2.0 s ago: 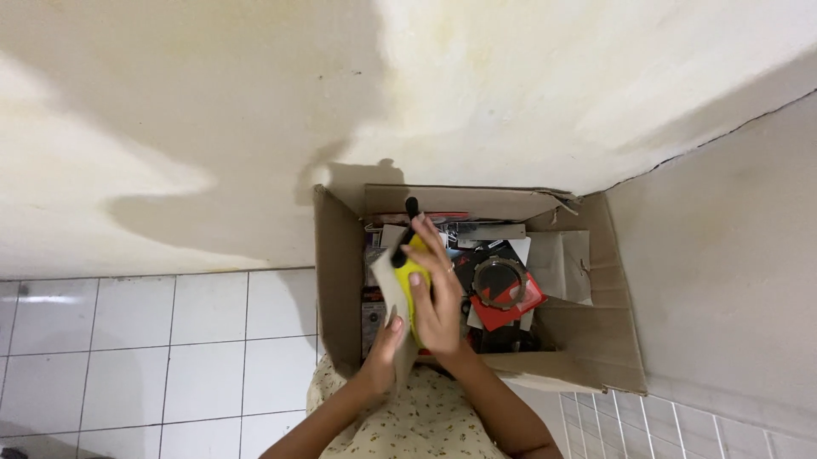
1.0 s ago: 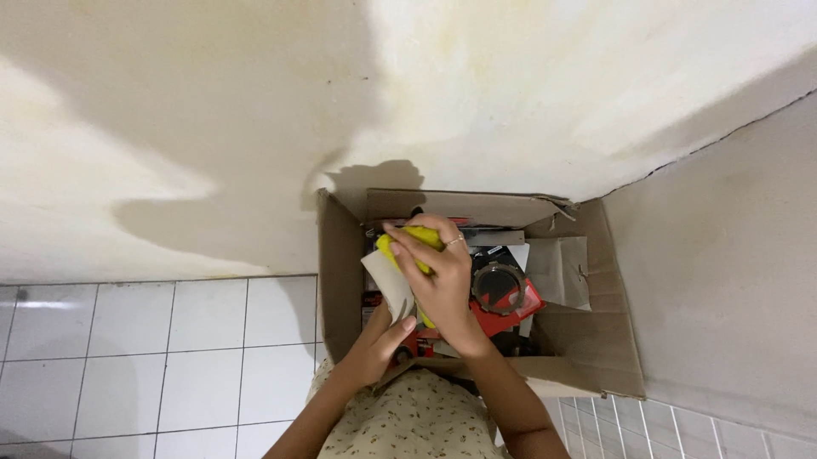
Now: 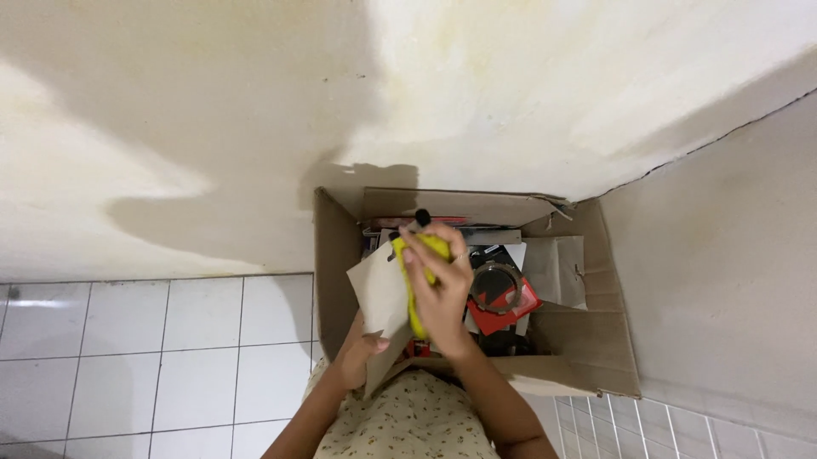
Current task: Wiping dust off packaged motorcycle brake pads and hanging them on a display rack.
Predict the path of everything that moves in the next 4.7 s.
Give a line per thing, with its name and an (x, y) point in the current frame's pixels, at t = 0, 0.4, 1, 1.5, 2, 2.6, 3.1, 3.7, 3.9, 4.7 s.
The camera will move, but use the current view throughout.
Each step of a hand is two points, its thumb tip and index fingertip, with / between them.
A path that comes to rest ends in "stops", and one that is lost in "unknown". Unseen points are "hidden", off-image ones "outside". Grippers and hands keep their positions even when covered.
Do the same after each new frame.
red and gray Yamaha brake pad package: (386, 303) (381, 295) (366, 283) (367, 267) (354, 258) (332, 251) (345, 269) (363, 268) (363, 269) (353, 273)
yellow cloth with black trim: (420, 274) (424, 261) (406, 256) (374, 292) (374, 312) (357, 335) (413, 295) (376, 342) (377, 338) (381, 312)
left hand: (388, 341)/(384, 320) (381, 335)/(389, 309) (335, 303)/(363, 283) (319, 291)/(353, 268) (305, 277)/(344, 253) (290, 260)/(329, 237) (286, 268)/(322, 237) (301, 268)/(350, 242) (306, 267)/(352, 245) (301, 275)/(341, 250)
right hand: (397, 256)/(395, 243) (412, 235)/(408, 224) (383, 260)/(380, 246) (360, 295)/(353, 293) (372, 310)/(359, 299) (339, 351)/(332, 331) (401, 295)/(397, 279) (349, 347)/(343, 326) (343, 353)/(336, 328) (357, 330)/(351, 309)

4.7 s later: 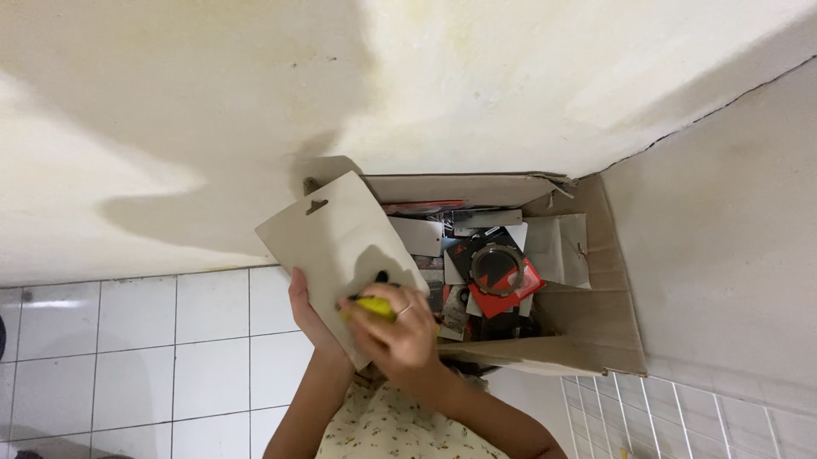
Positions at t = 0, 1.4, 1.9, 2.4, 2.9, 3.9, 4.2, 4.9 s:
yellow cloth with black trim: (375, 306) (398, 305) (393, 304) (393, 306) (386, 317) (395, 317) (434, 317) (414, 289)
right hand: (351, 325)/(344, 304) (412, 288)/(421, 275) (413, 296)/(425, 288) (412, 297)/(412, 282) (397, 321)/(401, 300) (405, 330)/(402, 285) (442, 340)/(426, 309) (424, 278)/(426, 253)

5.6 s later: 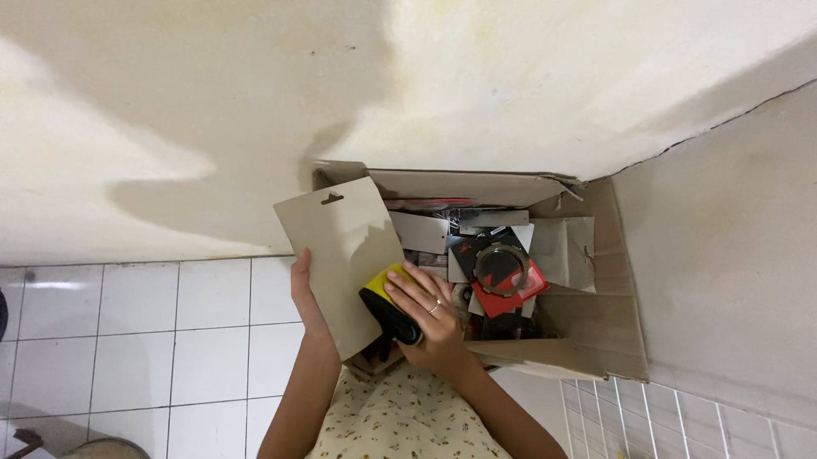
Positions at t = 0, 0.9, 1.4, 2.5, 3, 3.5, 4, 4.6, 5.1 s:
red and gray Yamaha brake pad package: (347, 265) (327, 256) (331, 252) (326, 254) (329, 255) (368, 261) (387, 283) (402, 300) (395, 289)
yellow cloth with black trim: (391, 303) (418, 301) (362, 304) (370, 361) (375, 345) (358, 326) (385, 271) (403, 244) (429, 225)
left hand: (305, 253)/(334, 235) (284, 261)/(309, 234) (300, 254)/(334, 235) (280, 277)/(310, 240) (284, 281)/(321, 244) (324, 273)/(353, 257) (364, 282)/(373, 262) (409, 330)/(410, 282) (388, 325)/(377, 296)
right hand: (390, 322)/(387, 291) (399, 321)/(418, 290) (381, 325)/(385, 293) (372, 331)/(374, 319) (374, 323)/(384, 306) (355, 321)/(358, 286) (375, 269)/(380, 237) (387, 242)/(396, 206) (414, 218)/(423, 192)

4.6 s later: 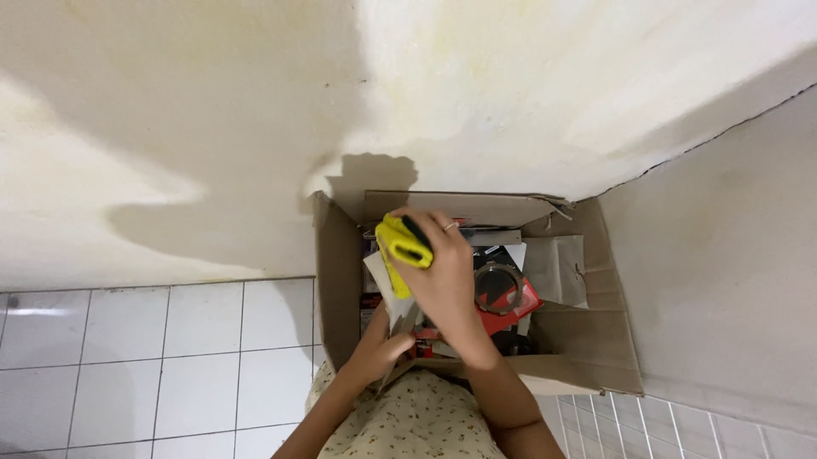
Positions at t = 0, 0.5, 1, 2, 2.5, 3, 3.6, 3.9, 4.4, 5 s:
red and gray Yamaha brake pad package: (400, 309) (393, 300) (331, 271) (363, 267) (385, 272) (384, 277) (341, 257) (361, 265) (341, 264) (356, 266)
yellow cloth with black trim: (402, 250) (426, 232) (430, 299) (393, 382) (441, 279) (431, 273) (401, 340) (399, 334) (380, 358) (347, 328)
left hand: (407, 338)/(408, 290) (386, 335)/(374, 306) (310, 313)/(326, 276) (308, 289)/(365, 241) (335, 280)/(374, 264) (345, 292)/(385, 271) (305, 290)/(343, 248) (332, 303)/(361, 278) (294, 298)/(352, 269) (330, 312)/(350, 293)
right hand: (386, 248)/(395, 214) (412, 226)/(420, 200) (419, 289)/(426, 271) (375, 373)/(380, 362) (445, 292)/(437, 256) (428, 284)/(423, 250) (400, 341)/(397, 311) (401, 339)/(389, 309) (376, 364)/(367, 332) (334, 335)/(332, 296)

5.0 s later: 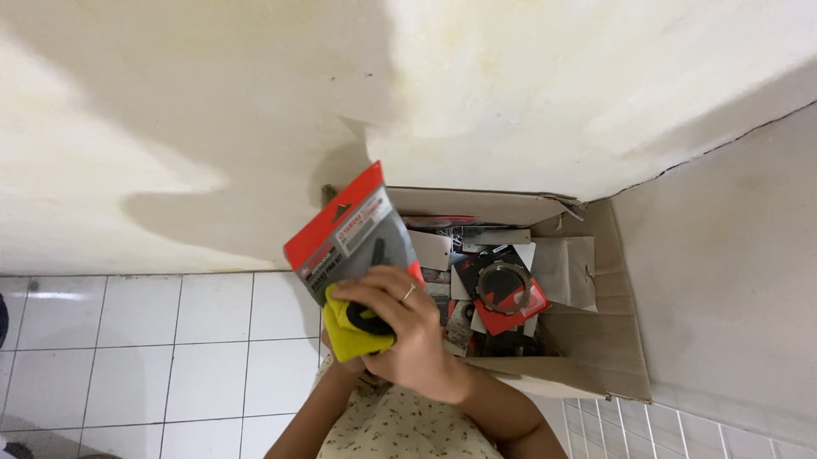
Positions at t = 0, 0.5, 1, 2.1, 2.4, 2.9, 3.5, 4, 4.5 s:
red and gray Yamaha brake pad package: (363, 261) (362, 276) (375, 268) (379, 299) (402, 313) (402, 312) (402, 298) (385, 293) (376, 288)
yellow cloth with black trim: (355, 324) (369, 303) (353, 348) (427, 256) (436, 241) (396, 270) (386, 284) (382, 294) (407, 299)
left hand: (335, 306)/(356, 288) (306, 302)/(352, 268) (310, 289)/(368, 252) (338, 308)/(377, 286) (354, 310)/(398, 295) (369, 307)/(406, 292) (373, 315)/(408, 304) (340, 305)/(372, 281) (333, 287)/(377, 263)
right hand: (341, 330)/(341, 291) (381, 312)/(356, 277) (346, 356)/(332, 321) (414, 256)/(435, 226) (421, 239)/(438, 213) (386, 269)/(400, 236) (379, 276)/(392, 247) (374, 294)/(396, 266) (395, 303)/(423, 273)

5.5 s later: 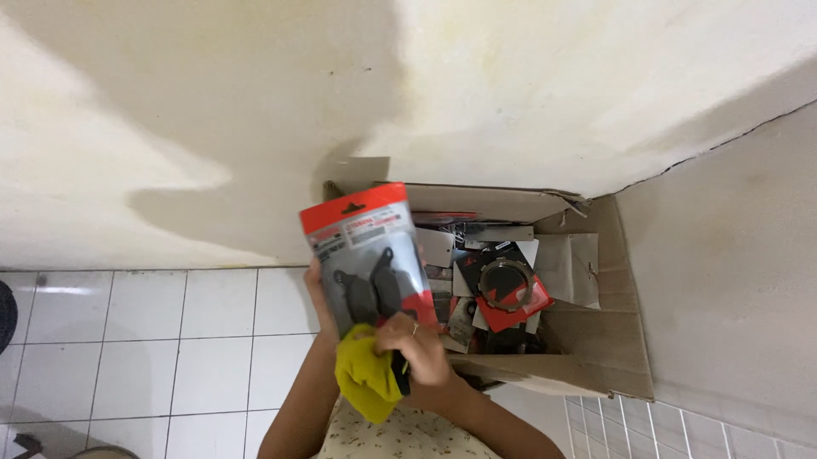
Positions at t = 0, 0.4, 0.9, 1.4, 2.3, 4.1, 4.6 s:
red and gray Yamaha brake pad package: (371, 270) (366, 273) (386, 289) (393, 294) (403, 318) hidden (376, 106)
yellow cloth with black trim: (370, 372) (393, 355) (440, 300) (430, 275) (411, 259) hidden hidden
left hand: (313, 255)/(388, 235) (300, 253)/(387, 223) (324, 272)/(373, 250) (346, 286)/(378, 272) (372, 288)/(402, 284) unknown
right hand: (374, 357)/(386, 342) (392, 342)/(422, 319) (426, 305)/(456, 279) (418, 287)/(442, 254) (406, 255)/(421, 229) unknown

